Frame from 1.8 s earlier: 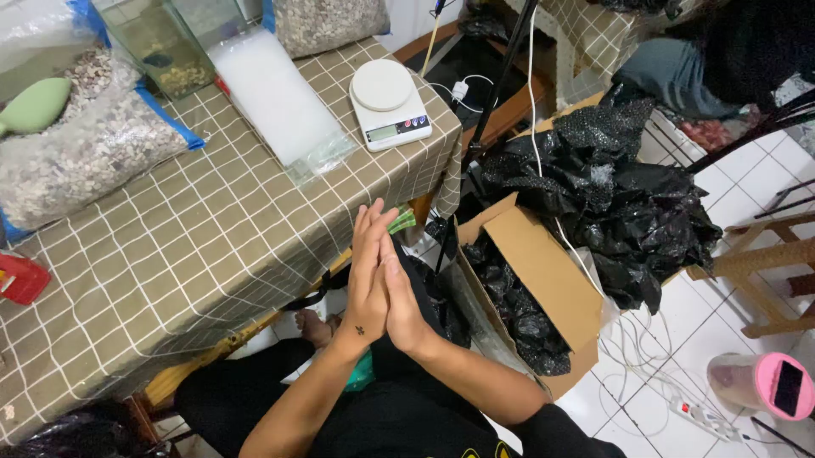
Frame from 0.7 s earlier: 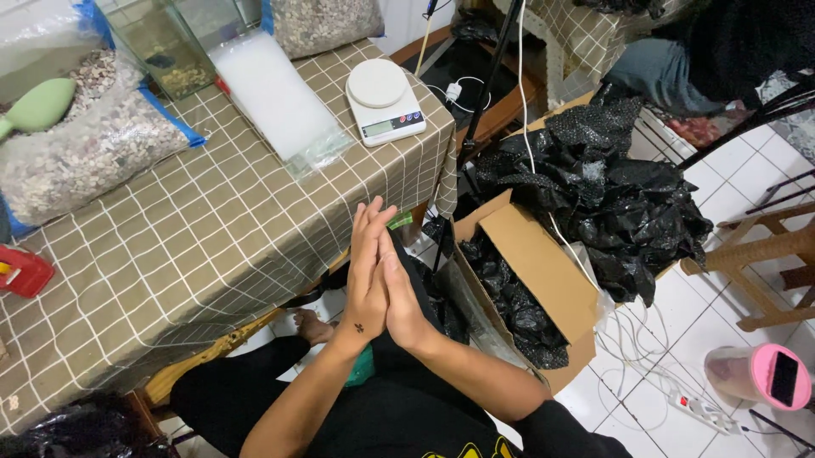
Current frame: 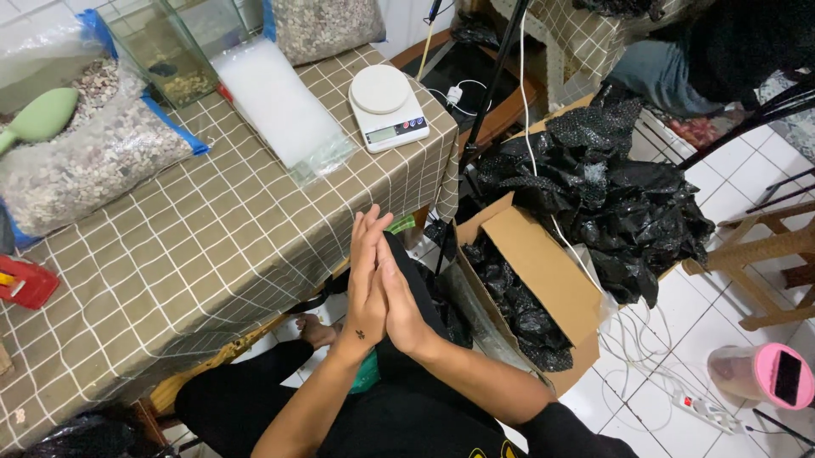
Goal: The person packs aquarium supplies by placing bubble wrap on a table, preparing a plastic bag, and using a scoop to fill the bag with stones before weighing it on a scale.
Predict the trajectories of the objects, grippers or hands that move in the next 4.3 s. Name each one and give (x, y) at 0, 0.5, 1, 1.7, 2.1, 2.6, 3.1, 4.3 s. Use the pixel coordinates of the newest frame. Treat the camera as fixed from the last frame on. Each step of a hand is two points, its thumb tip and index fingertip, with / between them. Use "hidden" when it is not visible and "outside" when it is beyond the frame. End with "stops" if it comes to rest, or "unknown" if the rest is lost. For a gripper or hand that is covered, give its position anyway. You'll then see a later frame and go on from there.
right hand: (379, 264)/(369, 224) (380, 258)/(371, 218) (375, 268)/(362, 225) (361, 259)/(352, 226) (358, 266)/(346, 232) (343, 266)/(332, 235) (352, 264)/(342, 232) (350, 258)/(333, 270)

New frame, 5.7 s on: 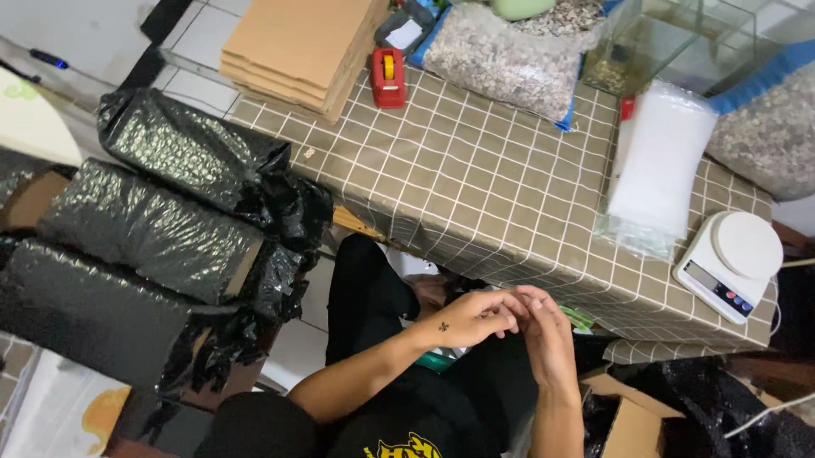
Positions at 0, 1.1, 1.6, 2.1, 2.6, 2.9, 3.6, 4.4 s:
open cardboard box: (624, 420) (624, 420) (624, 420) (624, 420) (624, 420) (624, 420) (624, 420) outside
left hand: (512, 322)/(527, 317) (490, 264)/(505, 275) (466, 198)/(450, 162) (491, 222)/(457, 179) (616, 240)/(612, 199) (623, 249)/(626, 209) (581, 216)/(604, 193) (624, 251)/(620, 236)
right hand: (532, 301)/(519, 290) (544, 295)/(534, 281) (537, 268)/(554, 230) (571, 287)/(601, 250) (584, 328)/(613, 293) (619, 385)/(645, 373) outside outside

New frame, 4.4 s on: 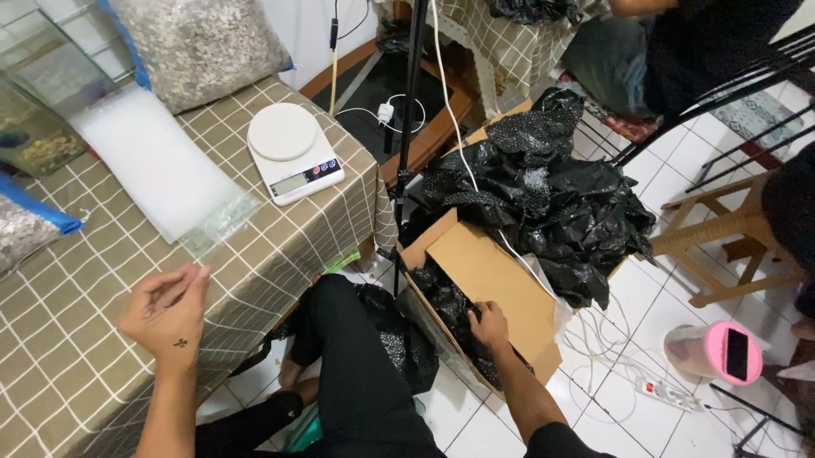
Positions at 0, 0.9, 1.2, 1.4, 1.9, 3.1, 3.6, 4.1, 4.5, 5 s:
left hand: (206, 267)/(181, 270) (237, 257)/(241, 262) (239, 257)/(242, 262) (240, 255)/(244, 261) (248, 252)/(249, 258) (243, 258)/(244, 263) (253, 259)/(254, 266) (253, 251)/(254, 256) (249, 255)/(250, 259) (236, 253)/(244, 265)
right hand: (468, 310)/(475, 302) (479, 314)/(489, 300) (468, 324)/(481, 308) (462, 333)/(471, 322) (501, 298)/(523, 280) (518, 261)/(551, 248) (483, 295)/(502, 281) (469, 290)/(489, 272) (443, 316)/(456, 314) (442, 348)/(435, 322)

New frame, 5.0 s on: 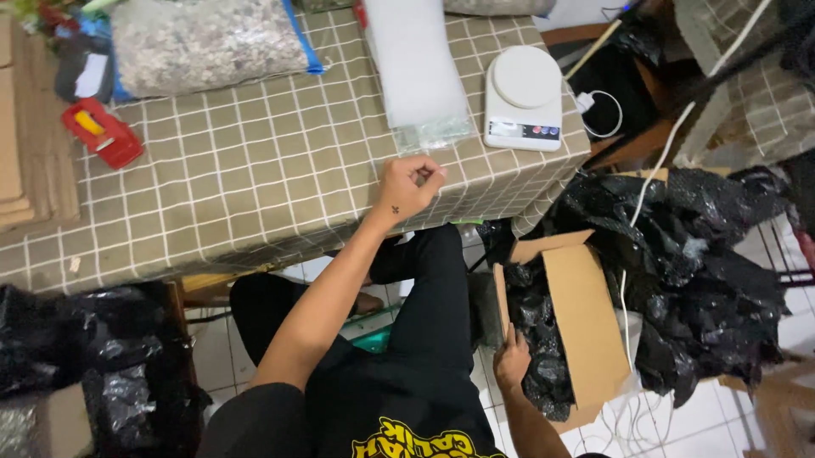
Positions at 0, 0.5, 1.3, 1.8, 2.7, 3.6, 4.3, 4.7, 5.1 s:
open cardboard box: (560, 331) (555, 331) (553, 327) (560, 329) (560, 330) (565, 332) (576, 312) (582, 321) (582, 321)
left hand: (444, 170)/(441, 184) (445, 180)/(445, 182) (437, 169)/(438, 174) (422, 165)/(420, 169) (422, 165)/(421, 170) (433, 178)/(432, 180) (282, 158)/(287, 166) (343, 116)/(329, 84) (396, 79)/(360, 77)
right hand: (505, 346)/(512, 321) (520, 342)/(516, 343) (562, 342)/(578, 323) (644, 338)/(664, 338) (637, 312)/(678, 310) (596, 318)/(613, 319) (597, 284)/(597, 276) (583, 176)/(583, 162) (433, 17)/(451, 8)

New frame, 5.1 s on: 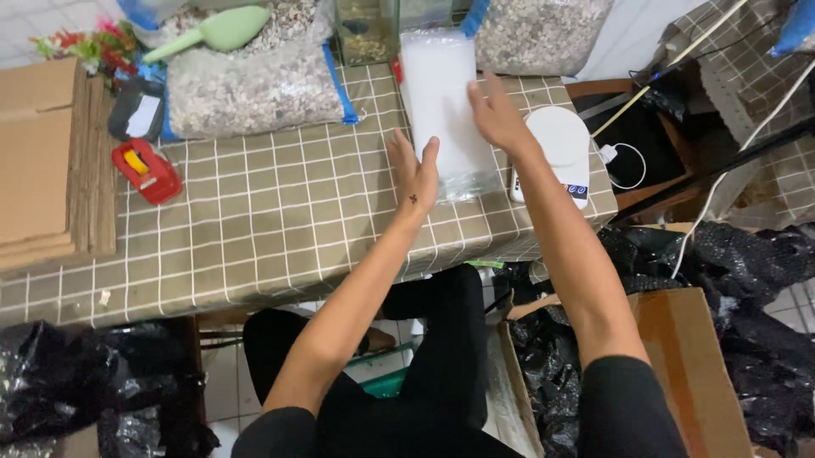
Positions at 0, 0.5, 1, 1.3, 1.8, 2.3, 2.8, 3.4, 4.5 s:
small black bubble wrap piece: hidden hidden (556, 381) (551, 379) (615, 376) (630, 374) (572, 300) hidden hidden
large black bubble wrap sheet: hidden hidden hidden hidden hidden (648, 431) (560, 371) (604, 377) (601, 374)
left hand: (431, 140)/(394, 133) (403, 163)/(379, 137) (555, 345)/(531, 344) (531, 350)/(520, 349) (571, 348)/(558, 349) (614, 374)/(626, 366) (554, 314)/(552, 290) (561, 362)/(542, 323) (631, 347)/(615, 353)
right hand: (471, 82)/(487, 72) (557, 225)/(534, 221) (551, 424)/(560, 416) (547, 439)/(557, 433) (669, 406)/(648, 402) (651, 390)/(649, 366) (564, 409)/(575, 404) (638, 412)/(638, 425) (578, 413)/(579, 415)

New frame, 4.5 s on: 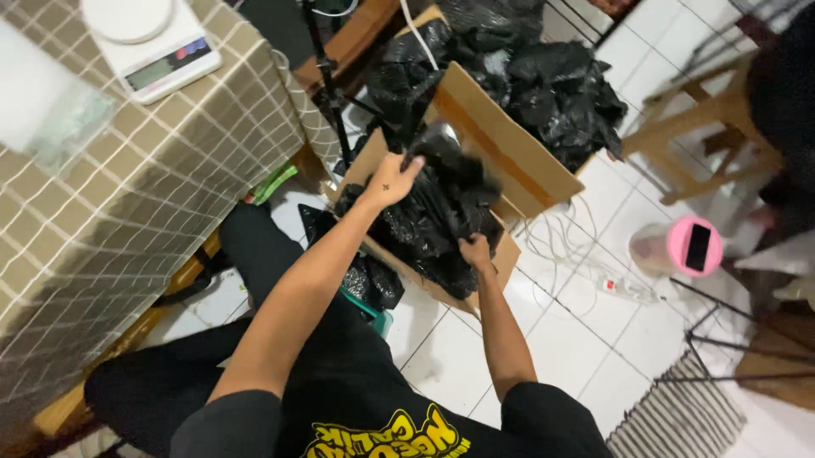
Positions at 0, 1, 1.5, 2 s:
large black bubble wrap sheet: (439, 197) (427, 158) (330, 71) (136, 234)
left hand: (418, 161)/(414, 176) (386, 109)/(391, 108) (177, 46)/(160, 32) outside
right hand: (459, 238)/(463, 238) (481, 225)/(479, 231) (471, 219)/(481, 214) (215, 166)/(192, 54)

